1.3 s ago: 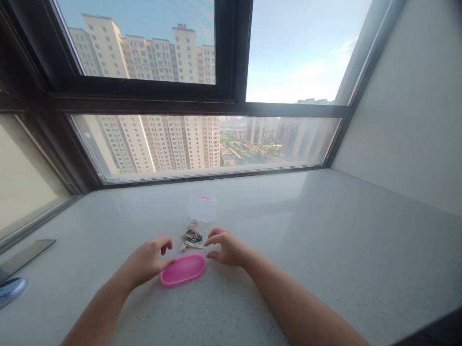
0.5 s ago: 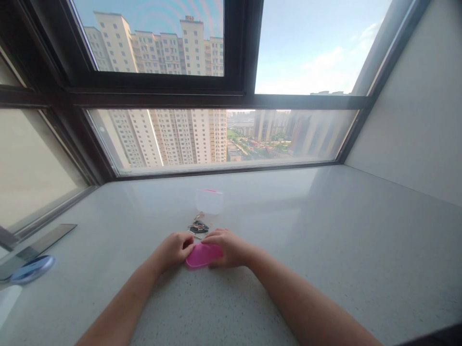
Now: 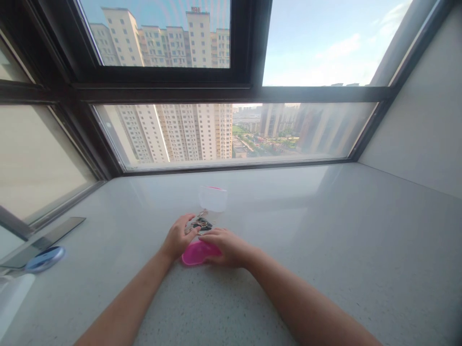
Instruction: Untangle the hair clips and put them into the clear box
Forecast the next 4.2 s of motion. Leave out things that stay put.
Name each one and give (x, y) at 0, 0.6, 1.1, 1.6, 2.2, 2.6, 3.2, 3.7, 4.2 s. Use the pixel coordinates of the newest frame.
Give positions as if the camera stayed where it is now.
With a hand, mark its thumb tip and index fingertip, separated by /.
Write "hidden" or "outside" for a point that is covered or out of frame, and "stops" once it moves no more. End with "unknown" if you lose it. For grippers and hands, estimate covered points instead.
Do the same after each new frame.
clear box with pink handle: (213, 198) (213, 198) (213, 198) (213, 198) (213, 198) (213, 198) (224, 198) (234, 201) (234, 201)
left hand: (198, 227)/(198, 216) (187, 221)/(190, 222) (185, 219)/(186, 227) (185, 218)/(191, 220) (189, 218)/(193, 222) (200, 227)/(200, 215) (204, 234)/(207, 223) (203, 235)/(208, 231) (202, 221)/(207, 219)
right hand: (204, 264)/(198, 244) (228, 218)/(226, 229) (225, 217)/(224, 229) (225, 216)/(225, 228) (225, 217)/(225, 229) (230, 206)/(243, 189) (230, 206)/(241, 182) (271, 199)/(281, 184) (220, 236)/(213, 228)

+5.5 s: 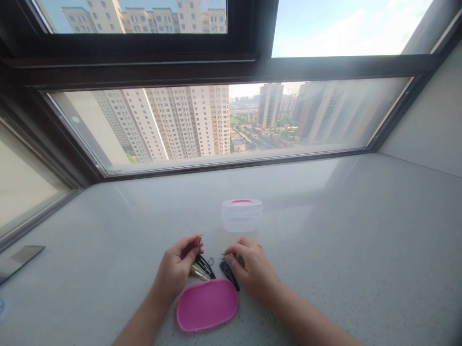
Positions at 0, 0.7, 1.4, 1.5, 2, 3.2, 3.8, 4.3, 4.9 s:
gold bow hair clip: (196, 241) (202, 244) (199, 247) (199, 246) (197, 243) (204, 255) (198, 249) (199, 240) (200, 235)
gold bow hair clip: (226, 255) (235, 251) (230, 252) (231, 255) (237, 254) (230, 245) (232, 242) (237, 239) (239, 240)
left hand: (202, 247)/(203, 238) (203, 252)/(206, 255) (203, 246)/(197, 241) (202, 247)/(196, 243) (201, 242)/(195, 233) (212, 257)/(206, 254) (210, 254)/(201, 232) (208, 246)/(207, 241) (206, 242)/(204, 236)
right hand: (231, 258)/(224, 255) (229, 258)/(235, 254) (230, 259)/(229, 253) (230, 258)/(231, 256) (230, 253)/(238, 255) (226, 258)/(226, 255) (227, 257)/(229, 254) (231, 251)/(233, 249) (229, 254)/(229, 251)

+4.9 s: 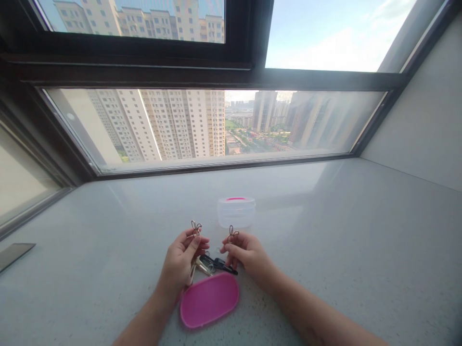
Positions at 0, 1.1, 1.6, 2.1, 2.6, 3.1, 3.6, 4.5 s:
gold bow hair clip: (196, 231) (196, 236) (198, 234) (201, 235) (200, 234) (202, 234) stops
left hand: (202, 236)/(200, 232) (210, 243)/(207, 235) (209, 241)/(197, 225) (211, 243)/(206, 236) (209, 243)/(207, 238) (212, 244)/(209, 238) (214, 249)/(212, 242) (214, 247)/(212, 241)

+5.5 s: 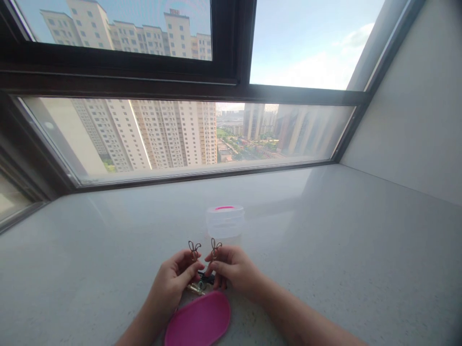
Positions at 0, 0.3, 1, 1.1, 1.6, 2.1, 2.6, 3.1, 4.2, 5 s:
left hand: (203, 263)/(202, 257) (203, 263)/(202, 258) (204, 264)/(203, 259) (204, 265)/(202, 259) (204, 264)/(201, 263) stops

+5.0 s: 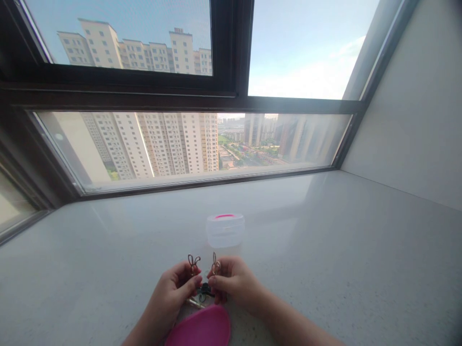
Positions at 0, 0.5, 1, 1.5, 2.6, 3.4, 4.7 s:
left hand: (203, 276)/(201, 276) (203, 276)/(201, 276) (204, 278)/(200, 279) (203, 277)/(199, 280) (201, 272)/(202, 261) (197, 269)/(194, 259) (198, 267)/(195, 274)
right hand: (206, 281)/(211, 280) (208, 277)/(209, 279) (208, 277)/(207, 278) (207, 279)/(209, 280) (207, 279)/(214, 279) (207, 283)/(218, 278) (211, 270)/(211, 285)

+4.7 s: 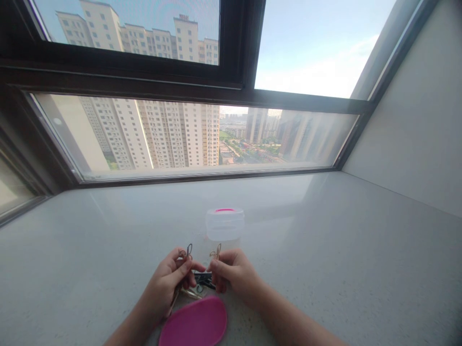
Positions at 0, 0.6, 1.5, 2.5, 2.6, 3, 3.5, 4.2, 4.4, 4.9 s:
gold bow hair clip: (186, 255) (187, 255) (189, 251) stops
left hand: (197, 258)/(193, 265) (195, 259)/(193, 261) (197, 262)/(194, 258) (199, 259)/(195, 253) (199, 259)/(195, 253) (198, 260)/(195, 252) (199, 261)/(195, 252) (198, 262)/(195, 253) (199, 260)/(196, 255) (200, 261)/(195, 257)
right hand: (210, 261)/(209, 276) (219, 246)/(215, 266) (212, 256)/(210, 252) (211, 259)/(211, 256) stops

